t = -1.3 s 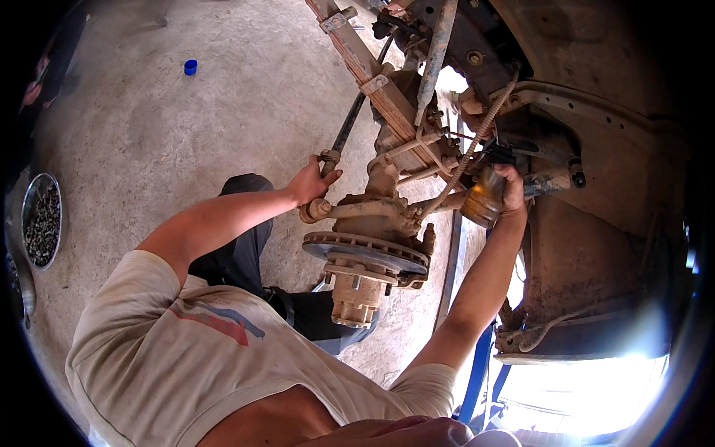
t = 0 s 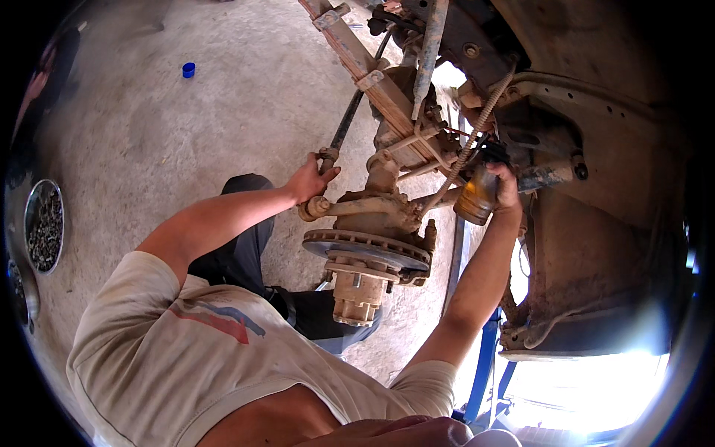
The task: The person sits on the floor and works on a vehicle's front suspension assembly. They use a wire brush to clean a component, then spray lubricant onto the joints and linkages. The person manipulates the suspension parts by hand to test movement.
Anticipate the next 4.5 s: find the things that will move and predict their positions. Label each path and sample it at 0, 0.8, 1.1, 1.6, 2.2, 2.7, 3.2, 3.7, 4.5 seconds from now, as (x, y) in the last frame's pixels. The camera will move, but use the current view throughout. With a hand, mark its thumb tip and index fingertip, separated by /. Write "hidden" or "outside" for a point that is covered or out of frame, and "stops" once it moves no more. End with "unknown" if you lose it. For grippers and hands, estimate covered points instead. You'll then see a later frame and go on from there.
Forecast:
spray bottle of amber oil with black nozzle: (479, 188) (460, 333) (416, 379) (388, 402) (363, 396) (343, 388) (335, 384) (329, 375) (294, 360)
left hand: (339, 169)/(319, 158) (356, 256)/(355, 256) (353, 277)/(351, 278) (349, 277)/(347, 279) (345, 273)/(342, 276) (344, 270)/(342, 273) (343, 264)/(341, 268) (341, 246)/(340, 252) (314, 161)/(321, 149)
right hand: (492, 167)/(484, 160) (471, 323)/(480, 314) (424, 368)/(436, 370) (403, 394)/(412, 403) (373, 392)/(387, 404) (353, 381)/(367, 394) (344, 378)/(357, 392) (324, 367)/(338, 379) (293, 352)/(301, 364)

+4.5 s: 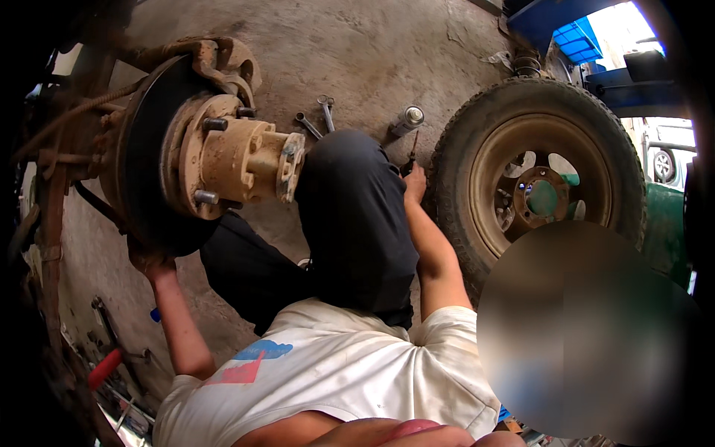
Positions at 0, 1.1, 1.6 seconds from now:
right hand: (398, 171)/(416, 161) (365, 171)/(374, 162) (334, 145)/(345, 137)

